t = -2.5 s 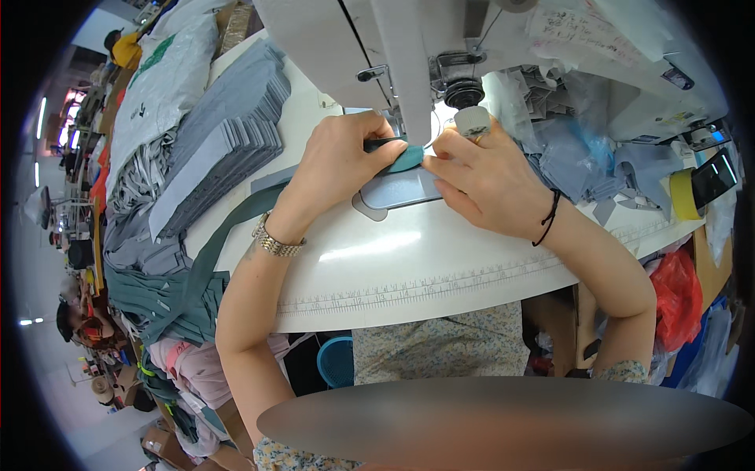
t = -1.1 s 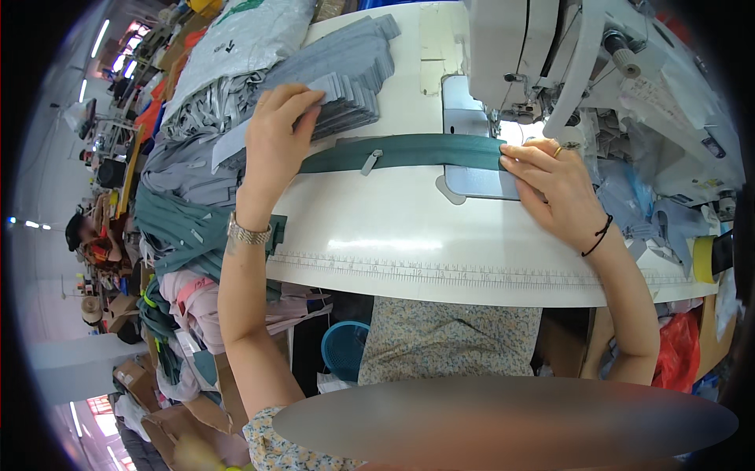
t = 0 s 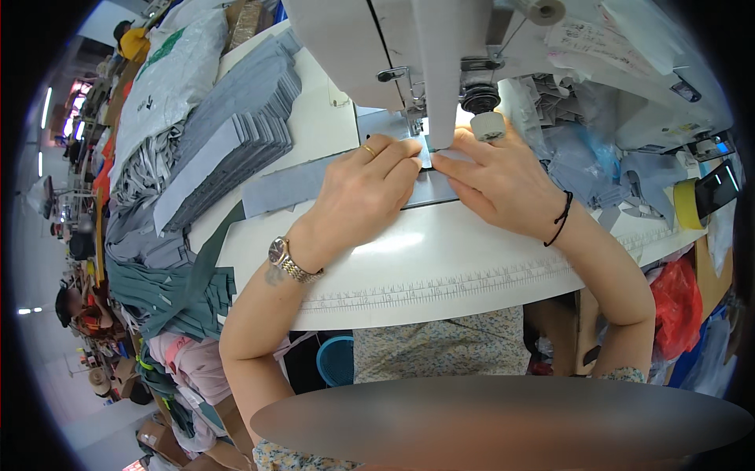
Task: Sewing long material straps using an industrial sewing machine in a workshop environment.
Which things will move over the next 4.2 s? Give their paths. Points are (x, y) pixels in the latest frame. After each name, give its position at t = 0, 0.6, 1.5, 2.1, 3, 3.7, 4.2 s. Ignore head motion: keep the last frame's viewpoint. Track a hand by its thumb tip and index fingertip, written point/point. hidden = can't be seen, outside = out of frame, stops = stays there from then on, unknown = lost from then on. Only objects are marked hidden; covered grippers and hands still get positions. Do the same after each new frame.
long green fabric strap: (215, 241) (222, 231) (220, 237) (217, 232) (218, 238) (282, 210) (184, 222)
wide gray fabric strip: (304, 183) (311, 173) (316, 173) (310, 164) (321, 140) stops
left hand: (405, 170)/(413, 164) (413, 172)/(414, 168) (398, 183)/(411, 165) (390, 174)/(407, 152) (401, 189)/(417, 168) (216, 214)/(246, 222) (140, 194)/(160, 179)
right hand: (457, 181)/(440, 164) (453, 179)/(446, 166) (454, 191)/(442, 165) (443, 189)/(432, 152) (458, 171)/(445, 151) (353, 388)/(344, 377) (319, 234)/(286, 206)

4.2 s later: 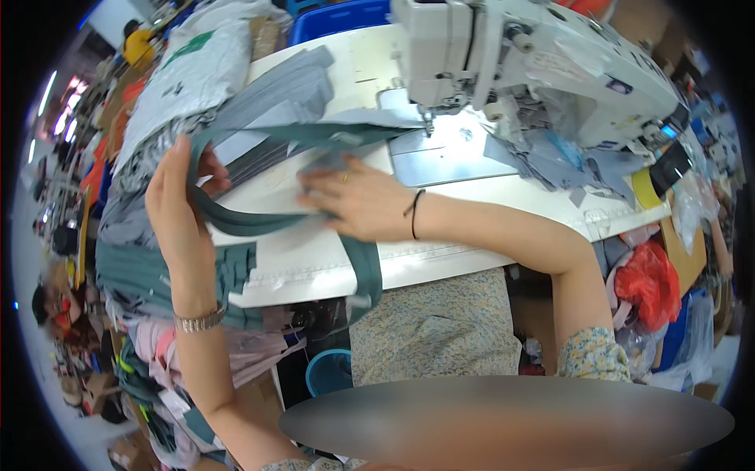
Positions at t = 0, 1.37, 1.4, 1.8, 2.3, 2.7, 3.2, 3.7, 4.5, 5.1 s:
long green fabric strap: (201, 203) (267, 204) (286, 204) (208, 226) (207, 230) (203, 236) (210, 236) (208, 235) (211, 228) (212, 227)
left hand: (187, 144)/(202, 142) (255, 192)/(257, 173) (265, 192)/(268, 170) (337, 211)/(333, 218) (379, 167)/(384, 152) (387, 174)/(397, 158) (389, 172)/(407, 155) (384, 170)/(407, 149) stops
right hand: (330, 227)/(302, 198) (388, 206)/(375, 193) (387, 204)/(375, 192) (395, 222)/(373, 185) (418, 208)/(406, 173) (423, 201)/(412, 176) (438, 190)/(432, 176) (433, 180)/(416, 167) (442, 178)/(424, 160) (446, 174)/(432, 163)

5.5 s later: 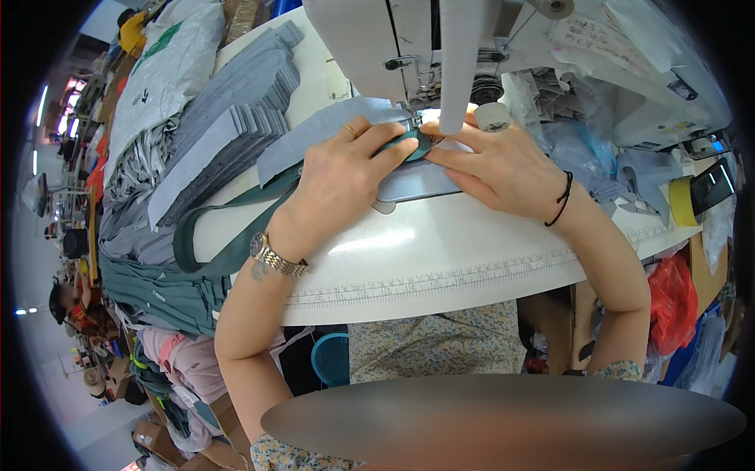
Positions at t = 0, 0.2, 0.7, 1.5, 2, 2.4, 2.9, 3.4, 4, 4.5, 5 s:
long green fabric strap: (184, 253) (185, 252) (184, 257) (202, 247) (211, 240) (204, 243) (185, 254) stops
narrow gray ribbon: hidden hidden hidden hidden hidden (142, 236) (391, 217) (438, 217) (413, 163) (415, 166) (424, 163)
narrow gray ribbon: hidden hidden hidden hidden hidden (157, 227) (283, 210) (274, 215) stops
left hand: (381, 164)/(408, 140) (382, 157)/(412, 141) (376, 169)/(411, 143) (405, 174)/(412, 152) (172, 205)/(170, 205) (146, 231)/(153, 233) (314, 264)/(312, 258) (414, 226)/(416, 203) (390, 177)/(393, 167) (400, 174)/(396, 172) (414, 170)/(412, 162)
right hand: (450, 169)/(432, 153) (452, 171)/(432, 154) (456, 173)/(434, 151) (470, 157)/(445, 138) (476, 153)/(453, 136) (472, 158)/(450, 139) (462, 155)/(442, 136) (455, 157)/(433, 141) (440, 169)/(426, 145) (441, 169)/(428, 148) (440, 168)/(433, 155)

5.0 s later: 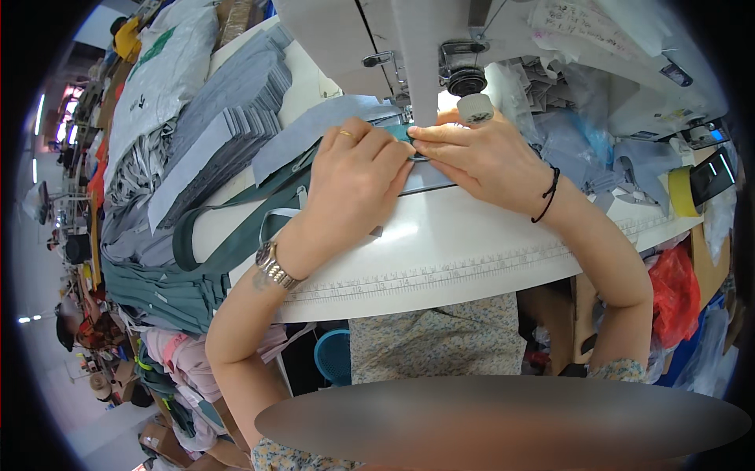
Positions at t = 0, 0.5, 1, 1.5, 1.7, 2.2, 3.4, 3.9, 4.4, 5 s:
wide gray fabric strip: (313, 122) (313, 122) (313, 122) (313, 122) (324, 118) (400, 151) (381, 120) (383, 116) (392, 117) (390, 119)
narrow gray ribbon: (415, 158) (416, 154) (412, 138) (390, 141) (385, 141) hidden hidden hidden hidden hidden
left hand: (406, 165)/(403, 158) (391, 168)/(397, 155) (382, 159)/(402, 138) (364, 151)/(362, 138) (270, 178)/(269, 165) (385, 211)/(392, 196) (383, 159)/(396, 135) (385, 154)/(395, 133) (388, 142)/(396, 130) (378, 129)/(391, 113)
right hand: (432, 163)/(424, 149) (434, 160)/(425, 147) (436, 161)/(427, 148) (441, 160)/(424, 144) (446, 157)/(421, 137) (439, 157)/(418, 139) (441, 162)/(426, 145) (440, 163)/(425, 148) (438, 161)/(426, 133) (441, 164)/(426, 139)

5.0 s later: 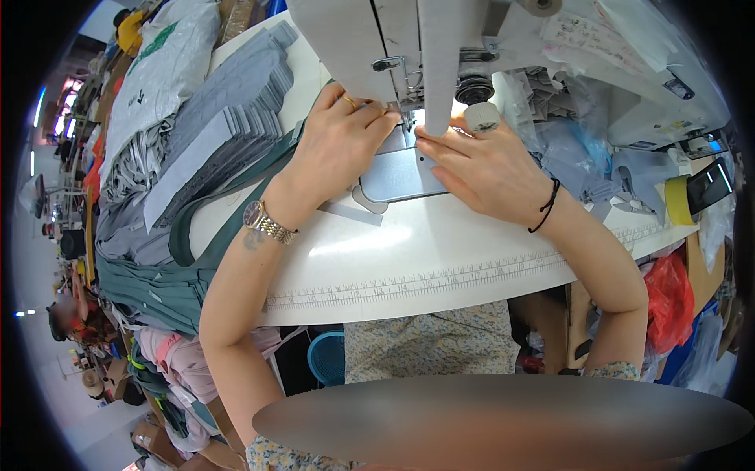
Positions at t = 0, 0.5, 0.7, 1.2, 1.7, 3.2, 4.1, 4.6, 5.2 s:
long green fabric strap: (179, 245) (177, 249) (174, 256) (182, 259) (162, 266) (170, 251) (177, 250) (187, 237) (169, 253)
wide gray fabric strip: (389, 124) (382, 99) (359, 78) (363, 123) (368, 180) (374, 214) (392, 171) (409, 141) hidden
narrow gray ribbon: hidden hidden hidden (296, 206) hidden (366, 234) (395, 169) (397, 169) hidden
left hand: (377, 134)/(390, 118) (371, 129)/(379, 117) (363, 130)/(370, 116) (397, 225)/(395, 214) (331, 206)/(303, 212) (384, 165)/(396, 146) (396, 130)/(411, 114) (405, 113)/(402, 99) (396, 178)/(399, 157)
right hand: (439, 170)/(425, 145) (444, 165)/(432, 147) (438, 154)/(427, 142) (419, 138)/(367, 129) (445, 127)/(447, 177) (447, 154)/(433, 143) (466, 133)/(447, 114) (463, 139)/(457, 125) (442, 175)/(421, 146)

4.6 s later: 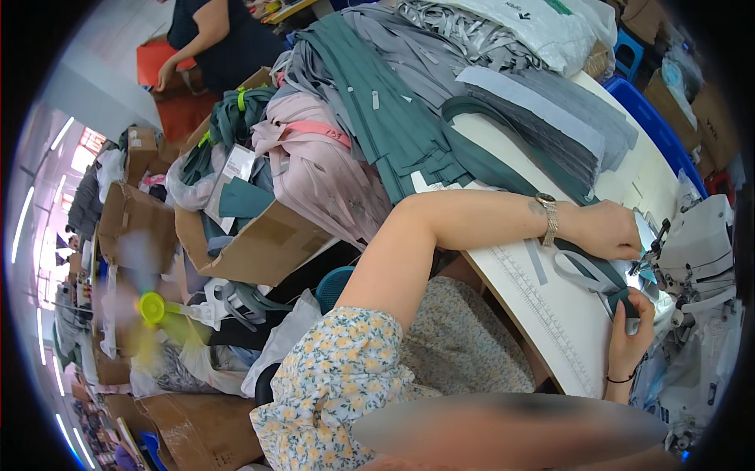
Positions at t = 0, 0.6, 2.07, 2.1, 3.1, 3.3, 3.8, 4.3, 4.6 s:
long green fabric strap: (451, 115) (465, 111) (508, 129) (508, 129) (474, 115) (459, 119) (459, 119) (481, 123) (506, 166)
wide gray fabric strip: (596, 268) hidden (603, 216) (603, 216) (634, 223) (620, 228) (620, 228) (620, 228) (595, 260)
narrow gray ribbon: (580, 273) hidden hidden hidden (610, 239) (610, 239) (610, 239) (611, 263) (573, 351)
narrow gray ribbon: (534, 259) (534, 259) (534, 259) (534, 259) (534, 259) (507, 246) (471, 97) hidden hidden
left hand: (625, 261)/(629, 252) (592, 281)/(606, 276) (600, 262)/(619, 266) (602, 262)/(621, 266) (629, 216)/(635, 205) (538, 205)/(545, 194) (464, 89)/(465, 89) (591, 220)/(609, 220) (561, 199)/(567, 197)
right hand: (621, 306)/(630, 297) (603, 309)/(618, 286) (624, 297)/(623, 289) (625, 296)/(624, 288) (526, 291)/(535, 275) (532, 277)/(533, 271) (569, 278)/(577, 254) (551, 274)/(556, 266) (537, 407)/(545, 414)

